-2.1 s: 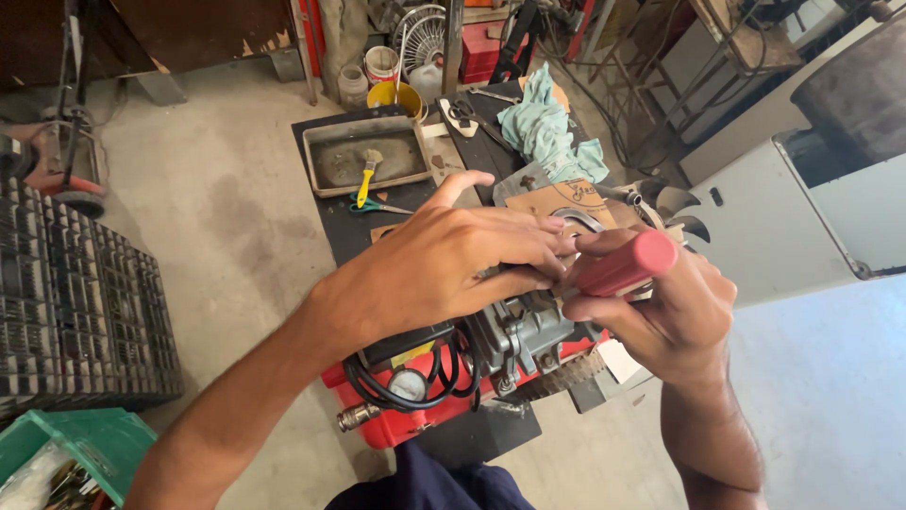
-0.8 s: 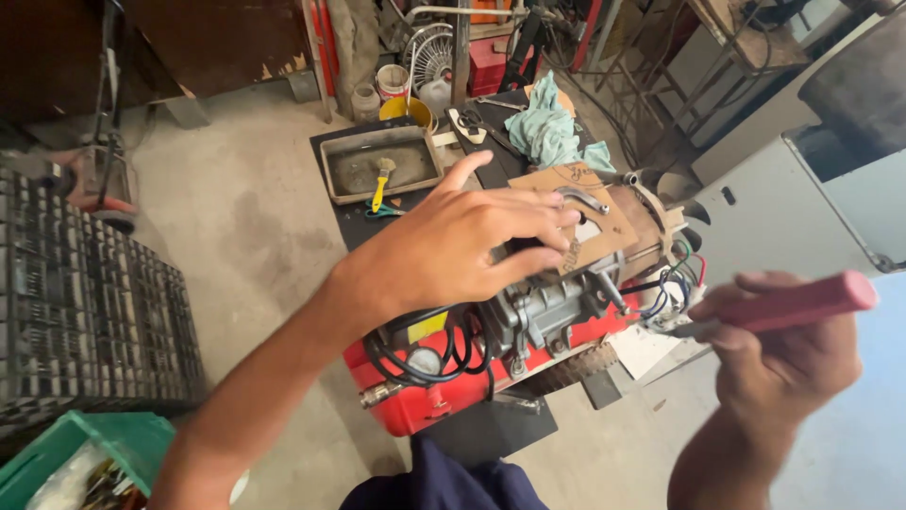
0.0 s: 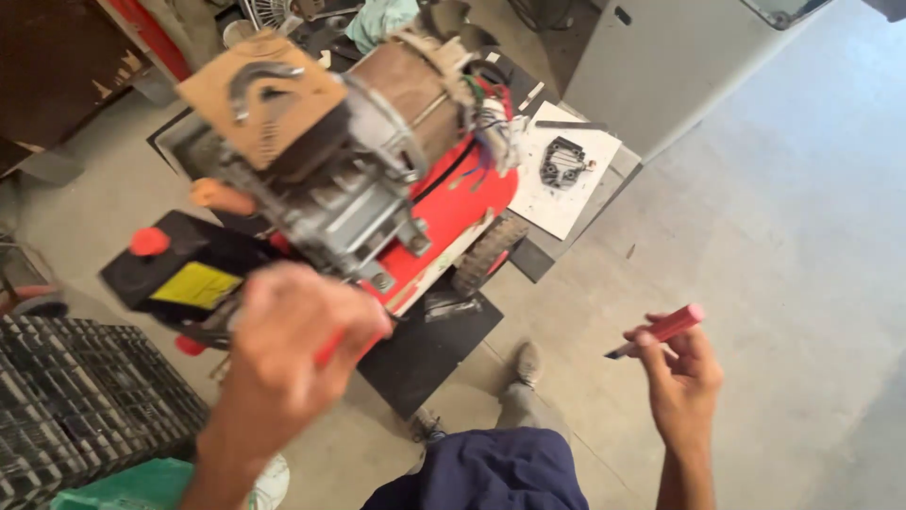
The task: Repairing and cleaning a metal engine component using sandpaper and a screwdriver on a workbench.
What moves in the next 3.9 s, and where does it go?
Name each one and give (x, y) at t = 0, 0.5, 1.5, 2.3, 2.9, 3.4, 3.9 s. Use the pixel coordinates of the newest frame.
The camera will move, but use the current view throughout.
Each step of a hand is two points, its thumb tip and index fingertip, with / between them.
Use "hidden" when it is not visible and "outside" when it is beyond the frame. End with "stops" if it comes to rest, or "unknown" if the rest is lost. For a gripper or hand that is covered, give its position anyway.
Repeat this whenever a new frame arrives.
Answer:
red-handled craft knife: (658, 331) (743, 288) (511, 148) stops
grey metal cylinder head: (563, 163) (563, 163) (563, 163) (556, 159) (599, 122) (642, 63) outside
left hand: (380, 323)/(379, 325) (674, 322)/(668, 315) (519, 151)/(512, 161) (592, 172)/(540, 151) (601, 137)/(577, 132) (624, 81)/(596, 44) (694, 46)/(632, 6)
right hand: (642, 336)/(651, 324) (731, 295)/(741, 284) (676, 133)/(668, 136) (726, 23)/(717, 29) (661, 70)/(648, 69) (569, 140)/(562, 132) (606, 75)/(596, 59)

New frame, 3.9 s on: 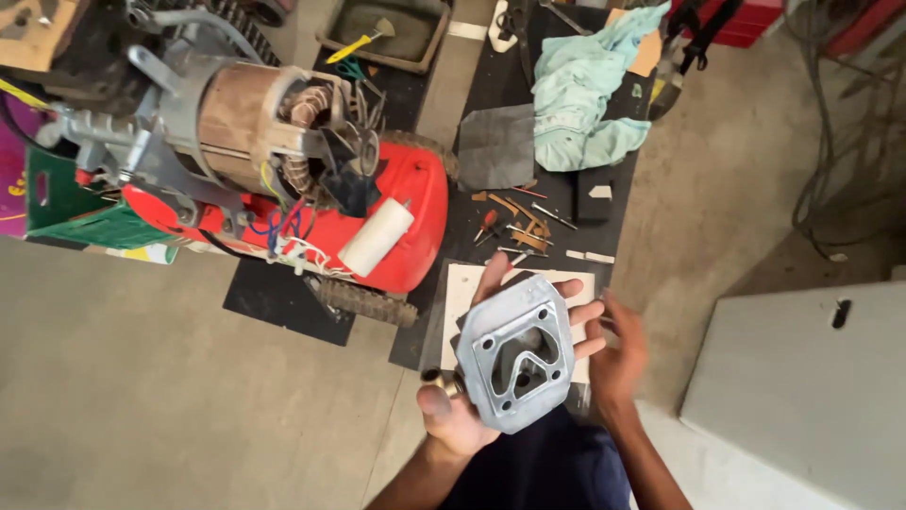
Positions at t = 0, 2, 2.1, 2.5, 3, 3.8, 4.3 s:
grey metal cylinder head: (515, 354) (528, 319) (501, 308) (497, 294) (517, 327) (535, 329) (527, 331)
dark flat metal file: hidden (537, 341) (572, 311) (505, 312) (587, 330) (570, 336) (542, 342)
left hand: (425, 390)/(505, 292) (446, 358)/(499, 323) (423, 363)/(519, 248) (443, 293)/(505, 233) (516, 297)/(503, 297) (546, 349)/(540, 296) (531, 357)/(535, 294)
right hand: (590, 319)/(602, 298) (510, 341)/(537, 358) (531, 325)/(550, 345) (532, 342)/(533, 307) (601, 350)/(594, 337) (570, 359)/(583, 330) (535, 364)/(538, 339)

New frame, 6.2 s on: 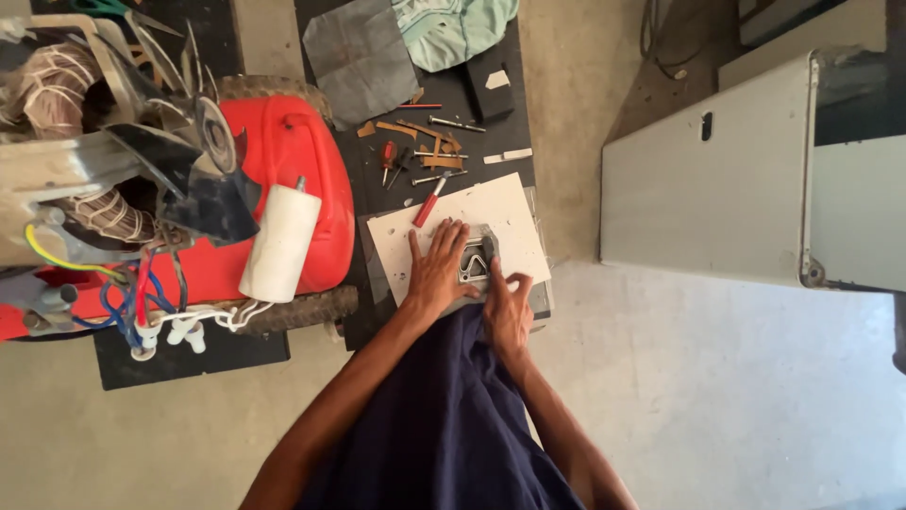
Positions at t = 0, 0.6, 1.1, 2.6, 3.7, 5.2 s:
dark flat metal file: (493, 261) (493, 265) (492, 260) (469, 259) (480, 240) (471, 252)
left hand: (475, 296)/(465, 226) (476, 294)/(466, 227) (473, 294)/(464, 228) (461, 290)/(447, 213) (467, 293)/(454, 224) (459, 296)/(451, 224)
right hand: (491, 287)/(492, 260) (491, 295)/(494, 264) (491, 292)/(493, 262) (473, 279)/(475, 252) (478, 280)/(481, 253) (475, 280)/(472, 253)

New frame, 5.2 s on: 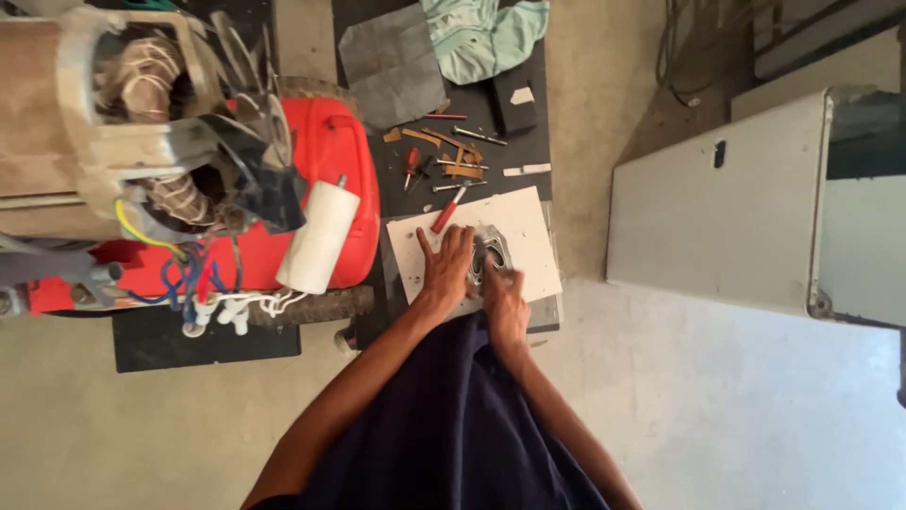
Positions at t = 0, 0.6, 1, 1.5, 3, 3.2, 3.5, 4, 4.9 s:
dark flat metal file: (487, 259) (502, 253) (502, 251) (489, 277) (484, 267) (497, 275) (501, 250) (501, 273) (497, 248)
left hand: (472, 302)/(470, 231) (473, 302)/(469, 231) (473, 303)/(471, 231) (473, 304)/(469, 231) (469, 299)/(469, 232) (472, 304)/(470, 233) (473, 304)/(471, 233) (482, 284)/(474, 230) (482, 287)/(471, 229)
right hand: (489, 288)/(488, 260) (500, 284)/(501, 258) (502, 279)/(503, 253) (492, 305)/(490, 279) (486, 299)/(482, 274) (498, 302)/(497, 277) (503, 281)/(503, 257) (506, 297)/(506, 272) (502, 279)/(502, 254)

